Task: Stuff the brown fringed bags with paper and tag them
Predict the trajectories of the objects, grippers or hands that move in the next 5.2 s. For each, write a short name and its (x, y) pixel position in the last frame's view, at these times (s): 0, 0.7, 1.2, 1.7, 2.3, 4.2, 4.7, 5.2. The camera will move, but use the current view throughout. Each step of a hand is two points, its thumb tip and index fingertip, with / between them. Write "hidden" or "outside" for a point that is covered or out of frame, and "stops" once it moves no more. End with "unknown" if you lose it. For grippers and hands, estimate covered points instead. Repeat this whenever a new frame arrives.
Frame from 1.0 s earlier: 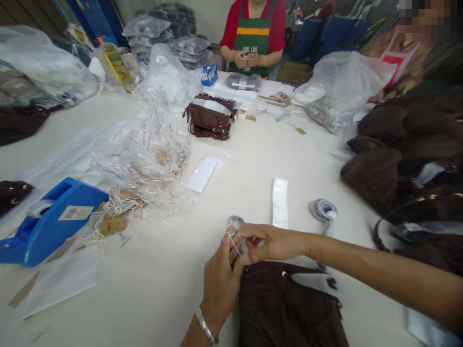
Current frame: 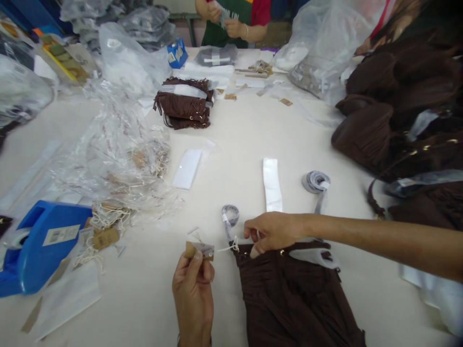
brown fringed bag: (297, 297) (299, 292) (299, 292) (297, 286) (304, 283) (311, 284) (318, 285) (318, 289)
brown hang tag with string: (201, 252) (218, 246) stops
coiled plastic-wrapped strap: (230, 215) (229, 215) (240, 219) (262, 225) (269, 229) hidden hidden hidden
coiled plastic-wrapped strap: (316, 181) (316, 181) (316, 181) (316, 181) (316, 181) (319, 180) (305, 181) (294, 230)
left hand: (202, 253)/(200, 250) (205, 249)/(202, 233) (238, 234)/(237, 241) (242, 236)/(244, 236) (263, 244)/(262, 232) (264, 242)/(264, 238) (300, 253)/(307, 247) (303, 261)/(315, 255)
right hand: (257, 255)/(249, 240) (245, 225)/(238, 221) (241, 214)/(233, 212) (256, 228)/(254, 223) (268, 221)/(264, 223) (331, 171)/(341, 169) (311, 183)/(318, 182) (313, 218)/(302, 205)

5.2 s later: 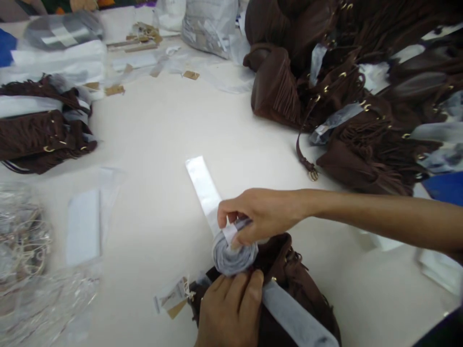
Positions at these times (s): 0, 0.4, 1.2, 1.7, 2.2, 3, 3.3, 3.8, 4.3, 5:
brown fringed bag: (279, 299) (281, 306) (282, 301) (282, 297) (280, 303) outside outside outside outside outside
coiled plastic-wrapped strap: (234, 251) (244, 260) hidden hidden hidden hidden hidden hidden hidden hidden
left hand: (251, 291)/(261, 275) (247, 291)/(246, 275) (238, 278)/(242, 271) (238, 279)/(241, 267) (232, 276)/(233, 264) (264, 341)/(238, 319) (275, 334)/(246, 319) outside outside outside
right hand: (239, 243)/(227, 222) (252, 270)/(242, 261) (228, 274)/(215, 274) (242, 273)/(226, 277) (237, 254)/(236, 255) (280, 258)/(269, 242) (266, 250)/(264, 234) (346, 342)/(324, 296) outside outside

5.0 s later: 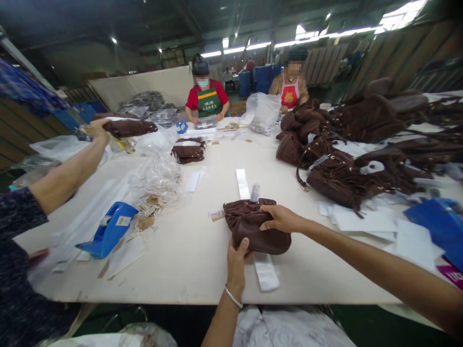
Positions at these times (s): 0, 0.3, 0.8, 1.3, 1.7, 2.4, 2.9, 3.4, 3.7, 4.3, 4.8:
left hand: (246, 238)/(240, 229) (245, 234)/(244, 235) (243, 237)/(235, 230) (239, 235)/(239, 235) (239, 235)/(238, 235) (263, 257)/(267, 250) (265, 254)/(267, 248) (250, 260)/(255, 257) (248, 264)/(255, 256) (262, 263)/(270, 246) (261, 260)/(263, 250)
right hand: (262, 228)/(262, 219) (264, 220)/(267, 216) (264, 225)/(260, 217) (264, 229)/(266, 233) (268, 241)/(263, 235) (269, 233)/(264, 226) (274, 248)/(262, 239) (275, 253)/(262, 246) (271, 251)/(259, 243) (266, 257)/(263, 250) (289, 249)/(286, 238)

